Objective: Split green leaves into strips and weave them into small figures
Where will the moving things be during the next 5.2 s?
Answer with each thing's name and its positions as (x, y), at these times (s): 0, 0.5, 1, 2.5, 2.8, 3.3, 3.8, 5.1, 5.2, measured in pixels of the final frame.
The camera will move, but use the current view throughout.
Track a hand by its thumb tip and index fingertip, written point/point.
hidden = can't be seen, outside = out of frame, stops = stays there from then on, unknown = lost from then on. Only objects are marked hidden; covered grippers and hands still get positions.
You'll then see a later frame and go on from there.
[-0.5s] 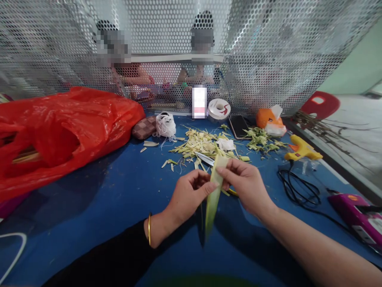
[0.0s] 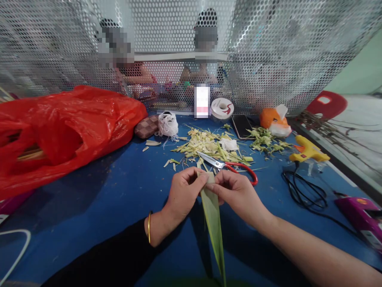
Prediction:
wide green leaf: (213, 219) (210, 216) (210, 217) (209, 214) (207, 213) (205, 206) (202, 202) (205, 194) (204, 193)
right hand: (206, 185)/(218, 190) (212, 178)/(214, 180) (213, 178)/(217, 183) (212, 178)/(216, 183) (214, 180)/(216, 186) (212, 178)/(217, 183) (211, 183)/(215, 188) (214, 181)/(216, 188) (216, 182)/(214, 187)

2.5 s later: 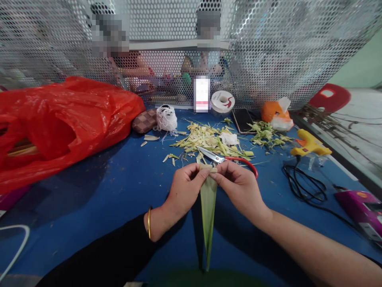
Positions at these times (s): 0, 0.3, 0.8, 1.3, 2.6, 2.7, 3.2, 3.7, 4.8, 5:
wide green leaf: (208, 209) (206, 208) (205, 201) (201, 197) (204, 189) (203, 188) (203, 183) (203, 181) (202, 172) (205, 168)
green leaf strip: hidden hidden hidden hidden (217, 173) (215, 180) (219, 169) (220, 186) (210, 169) (228, 161)
left hand: (212, 168)/(210, 179) (212, 169)/(208, 180) (212, 168)/(213, 175) (208, 168)/(205, 179) (210, 169)/(208, 179) (210, 169)/(206, 180) (209, 168)/(206, 179) (207, 169)/(205, 181) (206, 167)/(202, 180) (210, 169)/(206, 181)
right hand: (212, 173)/(216, 178) (214, 175)/(216, 181) (212, 172)/(217, 178) (211, 178)/(215, 182) (214, 176)/(215, 182) (215, 177)/(214, 182) (209, 174)/(214, 182) (215, 180)/(214, 186) (207, 182)/(213, 188) (210, 178)/(215, 187)

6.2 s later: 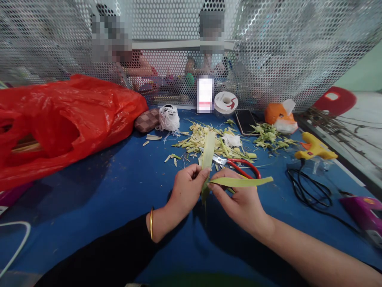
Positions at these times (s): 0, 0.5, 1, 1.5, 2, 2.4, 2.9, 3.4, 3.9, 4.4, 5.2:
wide green leaf: (207, 159) (209, 158) (206, 156) (200, 150) (196, 149) (217, 160) (212, 207) (210, 211) stops
green leaf strip: (241, 183) (247, 176) (257, 195) (209, 183) (208, 185) (208, 201) hidden hidden hidden hidden hidden
left hand: (211, 168)/(204, 182) (212, 169)/(205, 181) (209, 167)/(203, 179) (205, 160)/(201, 173) (202, 158)/(198, 170) (221, 175)/(211, 187) (215, 172)/(211, 178) stops
right hand: (212, 184)/(211, 190) (213, 182)/(213, 191) (212, 197)/(215, 204) (207, 208)/(218, 214) (207, 203)/(223, 214) (226, 157)/(227, 160) (205, 183)/(218, 190) (215, 174)/(219, 175) (214, 174)/(217, 177) stops

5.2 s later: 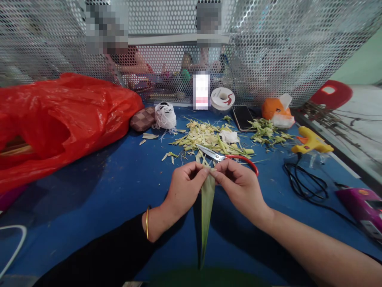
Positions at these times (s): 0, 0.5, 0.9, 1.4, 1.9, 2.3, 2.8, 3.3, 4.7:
wide green leaf: (207, 207) (209, 204) (206, 202) (209, 199) (207, 191) (207, 187) (205, 177) (204, 174) (204, 158)
green leaf strip: hidden hidden hidden hidden (212, 171) (213, 168) (215, 172) (222, 186) (225, 191)
right hand: (213, 171)/(215, 176) (211, 171)/(216, 177) (212, 175)/(214, 178) (211, 173)/(216, 180) (210, 175)/(214, 181) stops

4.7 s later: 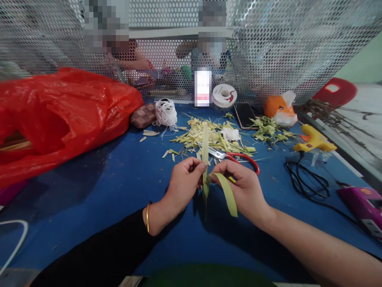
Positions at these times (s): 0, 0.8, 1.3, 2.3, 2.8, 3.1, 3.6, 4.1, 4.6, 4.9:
wide green leaf: (205, 155) (196, 146) (202, 146) (207, 146) (221, 156) (206, 158) (201, 144) (199, 154) (201, 153) (202, 152)
green leaf strip: (226, 188) (230, 193) (220, 184) (207, 186) stops
left hand: (210, 163)/(205, 171) (201, 156)/(198, 164) (206, 159)/(202, 168) (201, 156)/(200, 165) (208, 163)/(205, 176) (194, 149)/(194, 156) (182, 139)/(175, 139) (206, 166)/(205, 174) (209, 168)/(206, 175) (210, 169)/(207, 175)
right hand: (211, 174)/(214, 180) (215, 182)/(216, 186) (215, 179)/(210, 167) (217, 167)/(215, 162) (237, 142)/(234, 136) (232, 153)/(226, 154) (230, 152)/(229, 160) (210, 170)/(214, 178) (208, 171)/(211, 175) (208, 171)/(212, 175)

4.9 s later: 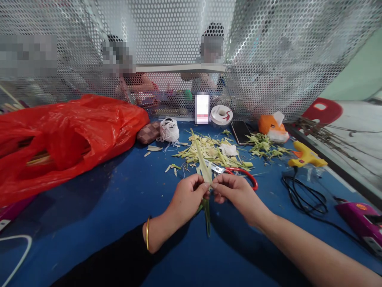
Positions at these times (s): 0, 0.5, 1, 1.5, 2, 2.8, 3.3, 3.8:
wide green leaf: (204, 167) (206, 170) (206, 171) (208, 172) (210, 178) (209, 182) (210, 186) (211, 186)
left hand: (210, 184)/(208, 189) (212, 184)/(212, 192) (214, 186)/(214, 192) (214, 190)/(213, 196) (214, 190)/(213, 197) (218, 182)/(216, 193) (219, 184)/(215, 196) (221, 189)/(215, 200)
right hand: (209, 186)/(212, 189) (210, 185)/(215, 192) (212, 185)/(216, 192) (212, 184)/(219, 191) (214, 183)/(220, 189) (213, 188)/(218, 193) (222, 182)/(227, 186) (223, 169)/(229, 179)

